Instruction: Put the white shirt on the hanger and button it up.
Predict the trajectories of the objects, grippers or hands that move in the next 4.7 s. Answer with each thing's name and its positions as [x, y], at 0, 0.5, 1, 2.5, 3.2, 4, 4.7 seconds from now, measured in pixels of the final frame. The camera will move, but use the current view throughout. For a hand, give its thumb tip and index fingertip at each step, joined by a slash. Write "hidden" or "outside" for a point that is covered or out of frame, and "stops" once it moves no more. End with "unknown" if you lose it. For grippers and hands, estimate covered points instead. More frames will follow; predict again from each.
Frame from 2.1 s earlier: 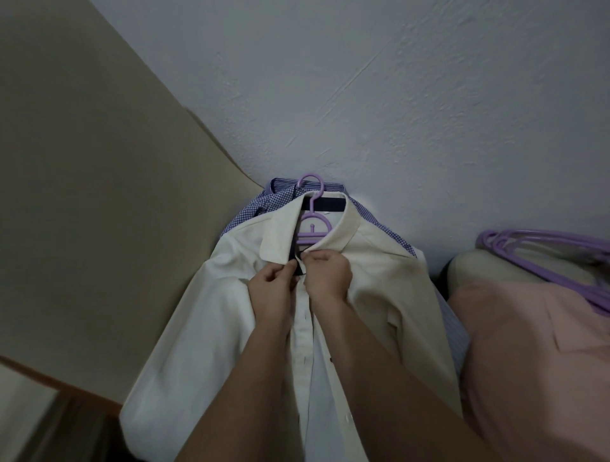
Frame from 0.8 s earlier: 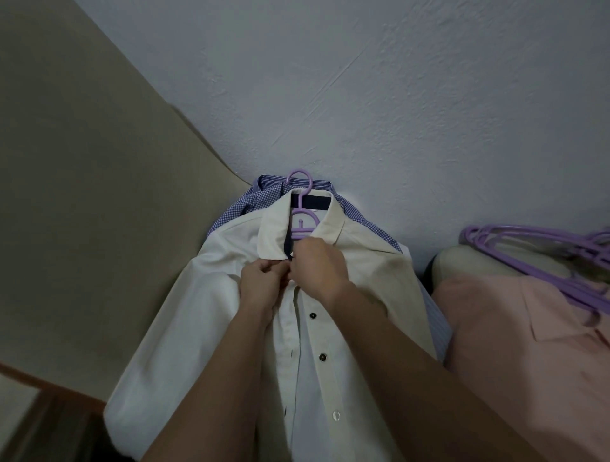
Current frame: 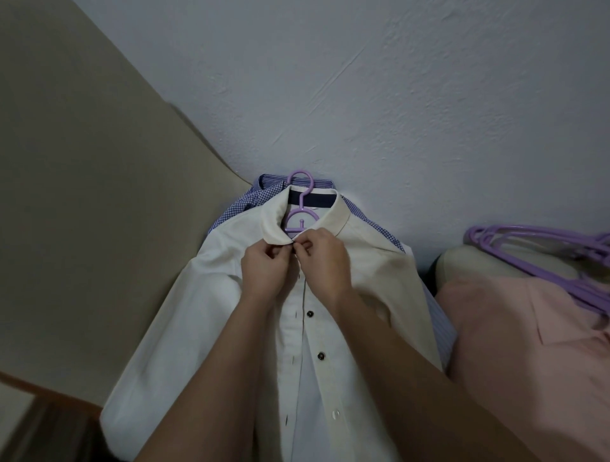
left hand: [289, 246]/[290, 254] [297, 246]/[296, 248] [291, 253]/[295, 253] [291, 282]/[294, 284] [293, 286]/[300, 282] [302, 284]/[300, 283] [296, 287]/[298, 287]
right hand: [296, 243]/[294, 243] [303, 246]/[298, 249] [305, 245]/[301, 247] [301, 283]/[304, 285] [303, 282]/[305, 284] [308, 280]/[306, 289] [310, 286]/[305, 287]

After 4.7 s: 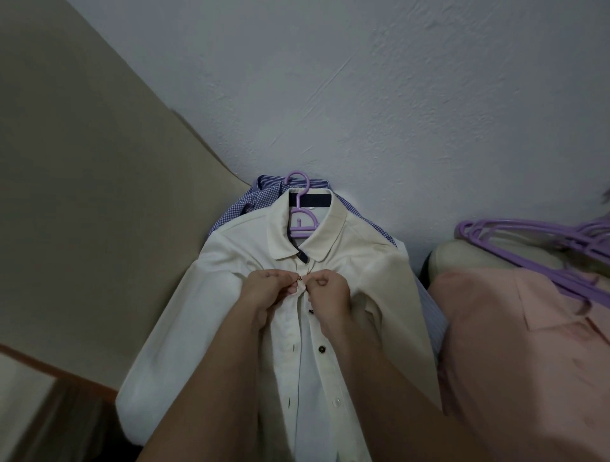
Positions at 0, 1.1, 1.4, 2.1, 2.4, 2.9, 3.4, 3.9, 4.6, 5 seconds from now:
white button-up shirt: [295, 333] [302, 336] [301, 328] [300, 331] [301, 330] [300, 329] [299, 328] [300, 328] [300, 333] [304, 344]
left hand: [295, 282]/[297, 281] [285, 317]/[290, 326] [289, 318]/[293, 329] [293, 329]/[301, 334] [296, 333]/[298, 333] [290, 332]/[297, 342] [293, 329]/[299, 337] [304, 327]/[299, 331] [298, 324]/[293, 334] [312, 377]/[295, 373]
right hand: [309, 281]/[303, 282] [311, 320]/[309, 334] [302, 327]/[303, 333] [317, 339]/[306, 335] [314, 335]/[304, 336] [303, 326]/[303, 340] [307, 325]/[306, 328] [303, 323]/[302, 334] [308, 324]/[311, 318] [324, 367]/[315, 367]

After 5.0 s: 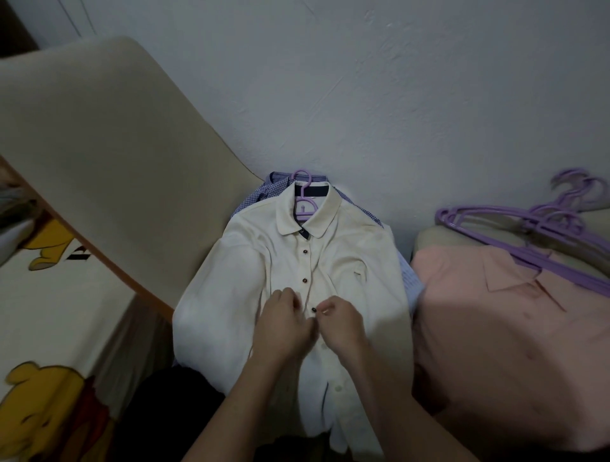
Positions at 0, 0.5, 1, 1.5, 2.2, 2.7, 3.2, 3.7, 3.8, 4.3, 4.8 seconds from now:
white button-up shirt: [305, 293] [303, 292] [301, 296] [301, 295] [301, 295] [301, 295] [302, 295] [301, 302] [302, 303] [300, 306] [296, 306]
left hand: [310, 316]/[298, 312] [299, 309]/[297, 316] [297, 319]/[295, 321] [295, 313]/[298, 320] [301, 312]/[297, 319] [301, 317]/[297, 321] [295, 317]/[293, 323] [291, 325]/[298, 323] [302, 342]/[296, 338] [285, 349]/[288, 354] [290, 346]/[295, 354]
right hand: [320, 312]/[314, 314] [307, 311]/[307, 321] [306, 314]/[306, 316] [308, 313]/[306, 315] [302, 305]/[303, 317] [309, 312]/[303, 314] [310, 316]/[306, 314] [321, 326]/[316, 329] [324, 335]/[321, 340] [322, 352]/[320, 360] [302, 347]/[299, 363]

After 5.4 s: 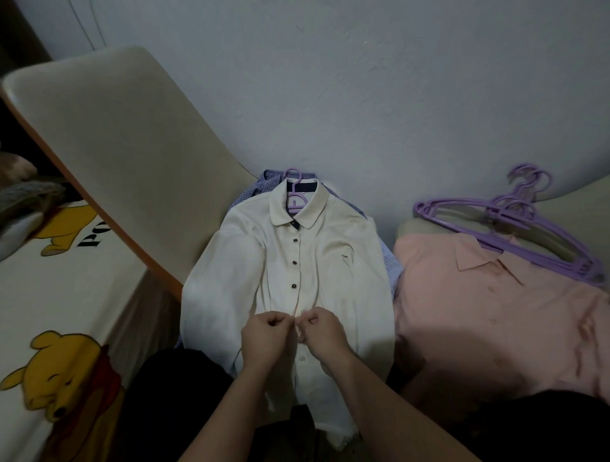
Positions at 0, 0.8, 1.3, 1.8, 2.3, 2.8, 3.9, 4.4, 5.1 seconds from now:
left hand: [288, 317]/[295, 319] [294, 321]/[293, 323] [293, 321]/[293, 324] [283, 326]/[287, 324] [297, 366]/[285, 364] [284, 350]/[286, 351] [286, 357]/[293, 363] [293, 363]/[293, 359] [291, 359]/[296, 365]
right hand: [300, 318]/[297, 320] [297, 309]/[295, 329] [308, 322]/[299, 324] [309, 319]/[308, 323] [299, 360]/[301, 357] [308, 352]/[309, 353] [303, 350]/[299, 360] [295, 350]/[299, 359] [302, 352]/[299, 357]

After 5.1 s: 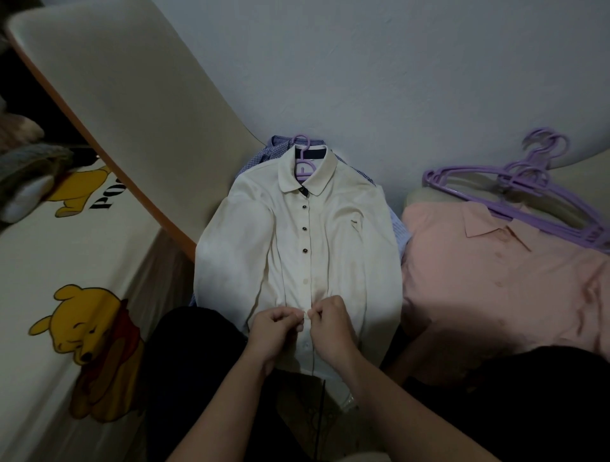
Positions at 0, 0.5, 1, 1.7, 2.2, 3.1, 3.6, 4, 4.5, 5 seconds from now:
left hand: [301, 316]/[306, 321] [317, 332]/[299, 334] [289, 347]/[293, 347] [292, 345]/[294, 351] [290, 346]/[293, 354] [299, 348]/[301, 356] [300, 354]/[303, 354] [298, 347]/[301, 352] [300, 352]/[303, 353] [306, 355]/[307, 358]
right hand: [311, 310]/[309, 315] [340, 331]/[326, 324] [312, 341]/[305, 340] [322, 387]/[316, 362] [312, 371]/[310, 356] [306, 347]/[307, 349] [312, 346]/[309, 351] [301, 334]/[303, 351] [311, 338]/[308, 347] [316, 342]/[315, 349]

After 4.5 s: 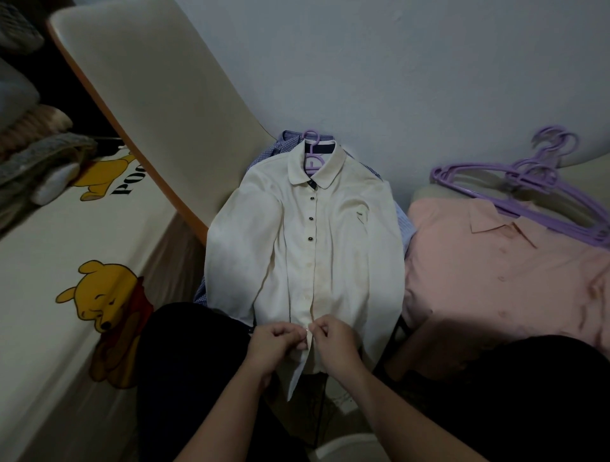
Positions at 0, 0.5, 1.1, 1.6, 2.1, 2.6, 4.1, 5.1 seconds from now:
white button-up shirt: [309, 239] [309, 240] [318, 240] [321, 246] [321, 238] [321, 235] outside [578, 274]
purple plastic hanger: [312, 156] [312, 156] [312, 156] [311, 152] [311, 148] [320, 120] outside outside
left hand: [303, 334]/[306, 336] [308, 337]/[309, 341] [313, 232]/[310, 223] [321, 220]/[311, 201] [319, 218]/[310, 200] [322, 216]/[313, 195] outside/[609, 203] [523, 156]/[502, 171]
right hand: [314, 322]/[311, 330] [318, 326]/[317, 332] [332, 193]/[327, 199] [322, 157]/[320, 154] [324, 147]/[318, 143] [328, 121]/[324, 117] outside outside

